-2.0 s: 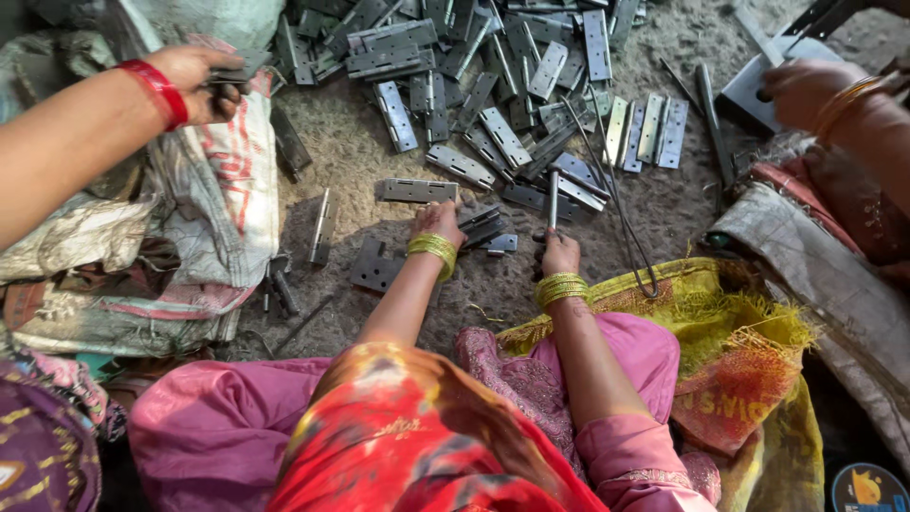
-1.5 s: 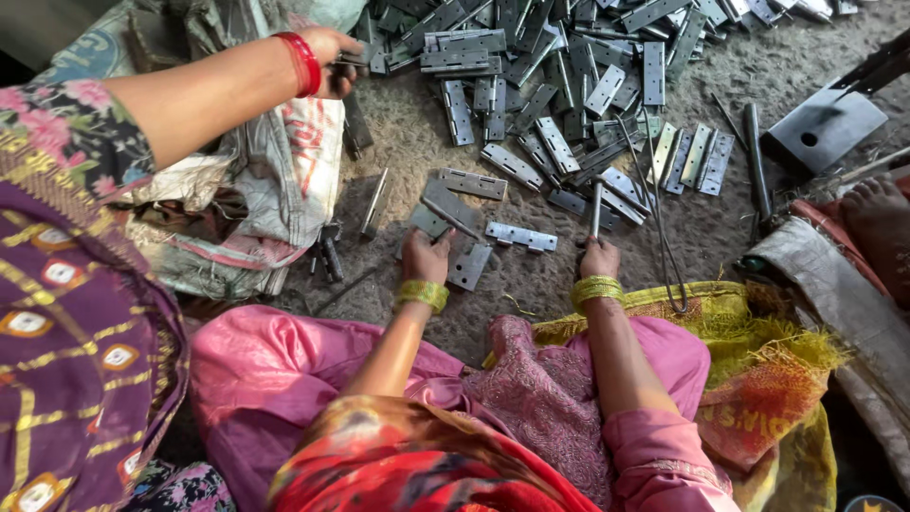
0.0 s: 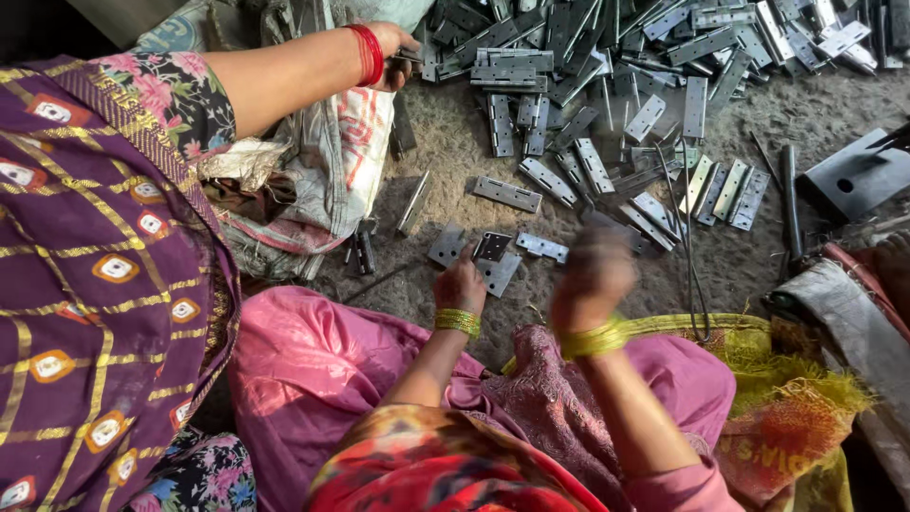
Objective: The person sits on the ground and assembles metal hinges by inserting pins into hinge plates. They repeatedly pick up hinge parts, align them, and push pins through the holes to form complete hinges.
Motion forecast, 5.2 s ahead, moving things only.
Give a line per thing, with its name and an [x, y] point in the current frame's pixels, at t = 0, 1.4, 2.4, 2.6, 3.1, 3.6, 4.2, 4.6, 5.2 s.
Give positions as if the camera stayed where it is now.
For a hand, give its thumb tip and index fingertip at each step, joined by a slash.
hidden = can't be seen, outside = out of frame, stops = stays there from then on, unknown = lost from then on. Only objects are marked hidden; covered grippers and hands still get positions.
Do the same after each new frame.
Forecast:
steel rod with bolt head: [604, 164] [594, 165] [551, 213] [580, 233] [592, 258] stops
small bunch of steel hinges: [492, 247] [475, 251] [470, 244] [489, 243] [618, 218] [719, 213] stops
steel hinge with rusty tint: [508, 193] [508, 193] [508, 193] [508, 193] [503, 187] [534, 208] [495, 296] [502, 274] [499, 267]
left hand: [474, 274]/[470, 245] [460, 271]/[455, 250] [458, 266]/[450, 266] [483, 260]/[475, 256] [512, 203]/[510, 188] [509, 222]/[519, 203] [478, 256]/[469, 265] [487, 254]/[482, 259] [492, 245]/[488, 246]
right hand: [590, 250]/[588, 257] [592, 232]/[582, 242] [559, 263]/[571, 267] [553, 262]/[570, 265] [615, 228]/[605, 227] [587, 230]/[599, 210] [491, 288]/[497, 286] [502, 269]/[497, 279] [501, 268]/[495, 272]

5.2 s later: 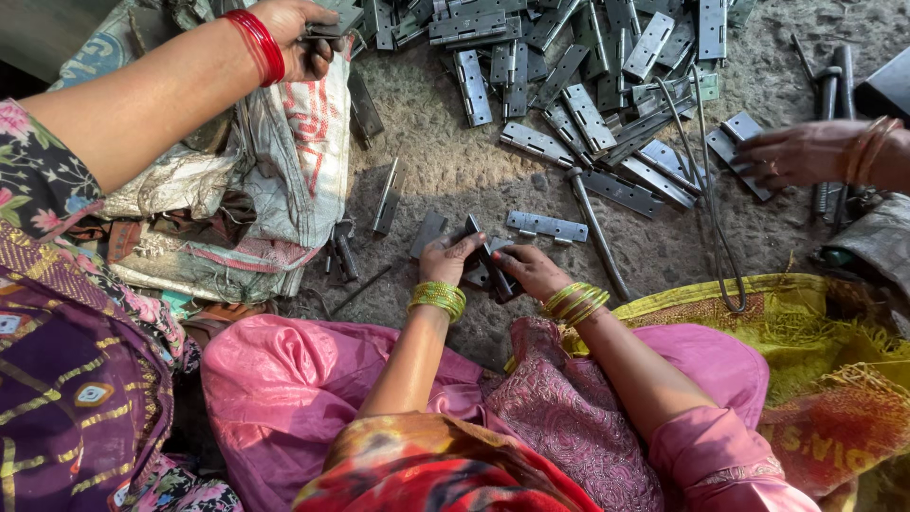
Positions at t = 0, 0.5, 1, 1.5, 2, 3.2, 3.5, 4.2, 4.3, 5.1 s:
notched metal block with holes: [438, 238] [471, 258] [474, 220] [463, 229] [456, 232] [441, 227] stops
steel hinge with rusty tint: [488, 260] [496, 270] [497, 237] [492, 245] [480, 242] [479, 259] [477, 254] stops
left hand: [480, 233]/[477, 233] [444, 268]/[454, 222] [461, 255]/[445, 219] [462, 276]/[437, 239] [435, 260]/[440, 228] [470, 249]/[470, 249] [469, 246]/[468, 247] [478, 247]/[474, 245] [477, 245]/[473, 242] [467, 240]/[465, 249]

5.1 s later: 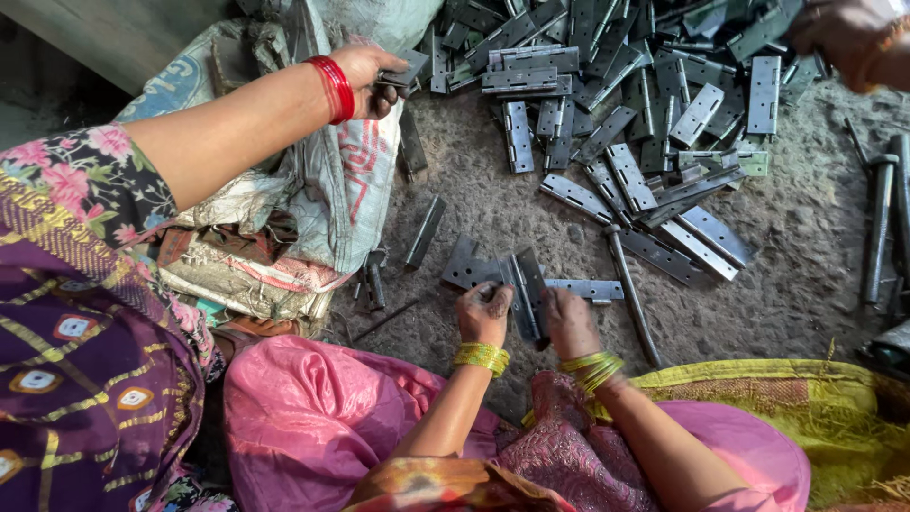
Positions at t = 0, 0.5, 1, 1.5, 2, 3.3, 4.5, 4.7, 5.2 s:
steel hinge with rusty tint: [523, 296] [509, 295] [507, 302] [433, 312] stops
steel butt hinge: [422, 230] [422, 230] [422, 230] [422, 230] [453, 246] [521, 299] [461, 307] [449, 307] [449, 307]
left hand: [511, 284]/[507, 293] [506, 289]/[505, 287] [495, 294]/[494, 288] [430, 250]/[404, 244] [434, 256]/[429, 253] [509, 291]/[513, 298] [464, 296]/[461, 298] [456, 287]/[432, 282] [605, 204]/[604, 200]
right hand: [543, 291]/[542, 302] [532, 299]/[536, 303] [537, 298]/[527, 303] [551, 278]/[533, 285] [539, 305]/[541, 261] [540, 300]/[537, 312] [560, 274]/[549, 282] [612, 255]/[596, 252] [647, 252]/[634, 246]

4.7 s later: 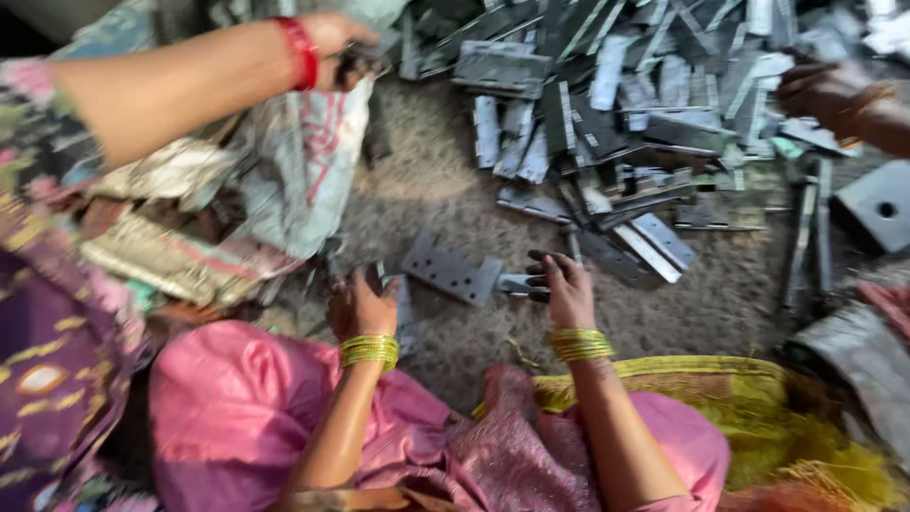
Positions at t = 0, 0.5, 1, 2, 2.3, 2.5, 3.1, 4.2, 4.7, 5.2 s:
steel butt hinge: [533, 205] [531, 208] [549, 231] [459, 299] [463, 288] [463, 286] [397, 304] [408, 311] [416, 309] [404, 324]
steel butt hinge: [655, 246] [655, 246] [655, 246] [655, 246] [655, 246] [655, 246] [655, 246] [648, 245] [611, 256] [433, 310]
left hand: [402, 280]/[378, 275] [546, 212]/[545, 208] [537, 232]/[544, 216] [455, 290]/[458, 290] [441, 286]/[449, 291] [432, 286]/[443, 290] [391, 293]/[384, 285] [414, 311]/[353, 299] [419, 304]/[378, 295] [398, 302]/[404, 287]
right hand: [550, 257]/[536, 254] [580, 257]/[570, 251] [555, 265]/[553, 256] [473, 314]/[466, 312] [498, 296]/[490, 292] [507, 291]/[495, 291] [544, 267]/[543, 265] [648, 276]/[672, 267] [618, 277]/[613, 273] [448, 333]/[448, 314]

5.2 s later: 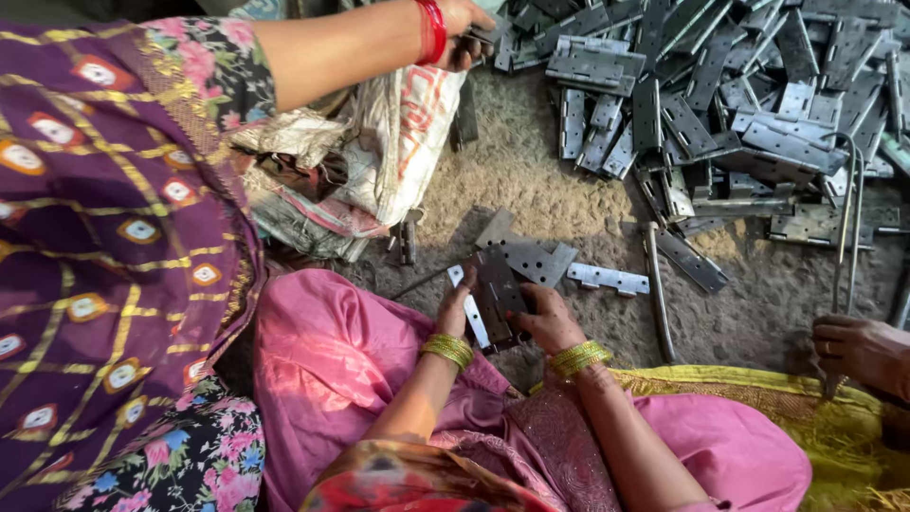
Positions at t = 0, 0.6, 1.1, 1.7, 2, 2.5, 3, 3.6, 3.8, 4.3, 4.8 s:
steel rod with bolt head: [660, 292] [660, 292] [660, 292] [642, 267] [638, 236] [489, 260] [557, 200] [660, 215] [658, 244] [678, 258] [678, 258]
steel butt hinge: [471, 306] [466, 284] [481, 259] hidden hidden hidden hidden hidden hidden hidden hidden
steel butt hinge: [500, 296] [499, 286] [513, 273] [504, 253] [525, 254] [522, 247] [517, 239] [525, 250] [505, 210] [598, 217] hidden
left hand: [467, 285]/[474, 273] [493, 283]/[483, 273] [518, 261]/[511, 257] [519, 261]/[509, 237] [525, 269]/[519, 238] [522, 258]/[515, 235] [521, 253]/[511, 230] [528, 258]/[526, 236] [515, 228]/[507, 219] [606, 227]/[595, 212] outside/[867, 263]
right hand: [514, 318]/[515, 301] [514, 313]/[524, 301] [550, 274]/[565, 264] [647, 301]/[670, 298] [651, 271]/[659, 270] [529, 287]/[537, 280] [580, 251]/[587, 250] [651, 256]/[647, 266] [653, 270]/[661, 279] [618, 272]/[619, 255] [889, 276]/[883, 274]

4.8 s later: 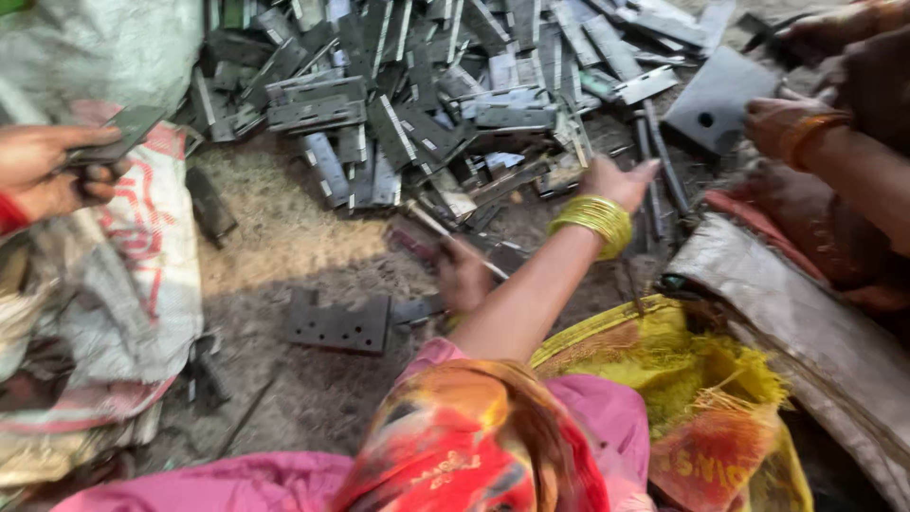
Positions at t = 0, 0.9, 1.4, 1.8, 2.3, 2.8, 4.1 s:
steel hinge with brownish leaf: hidden [392, 162] [380, 203] [370, 238] [352, 327] [357, 313] [294, 344]
left hand: [657, 160]/[607, 156] [183, 118]/[185, 135] [340, 231]/[330, 232] [397, 282]/[378, 271] [354, 318]/[366, 322] [342, 319]/[354, 317] [288, 367]/[272, 356]
right hand: [637, 150]/[635, 149] [620, 216]/[618, 209] [405, 246]/[395, 249] [388, 242]/[384, 238] [360, 341]/[368, 337] [391, 304]/[388, 304] [468, 187]/[470, 176]

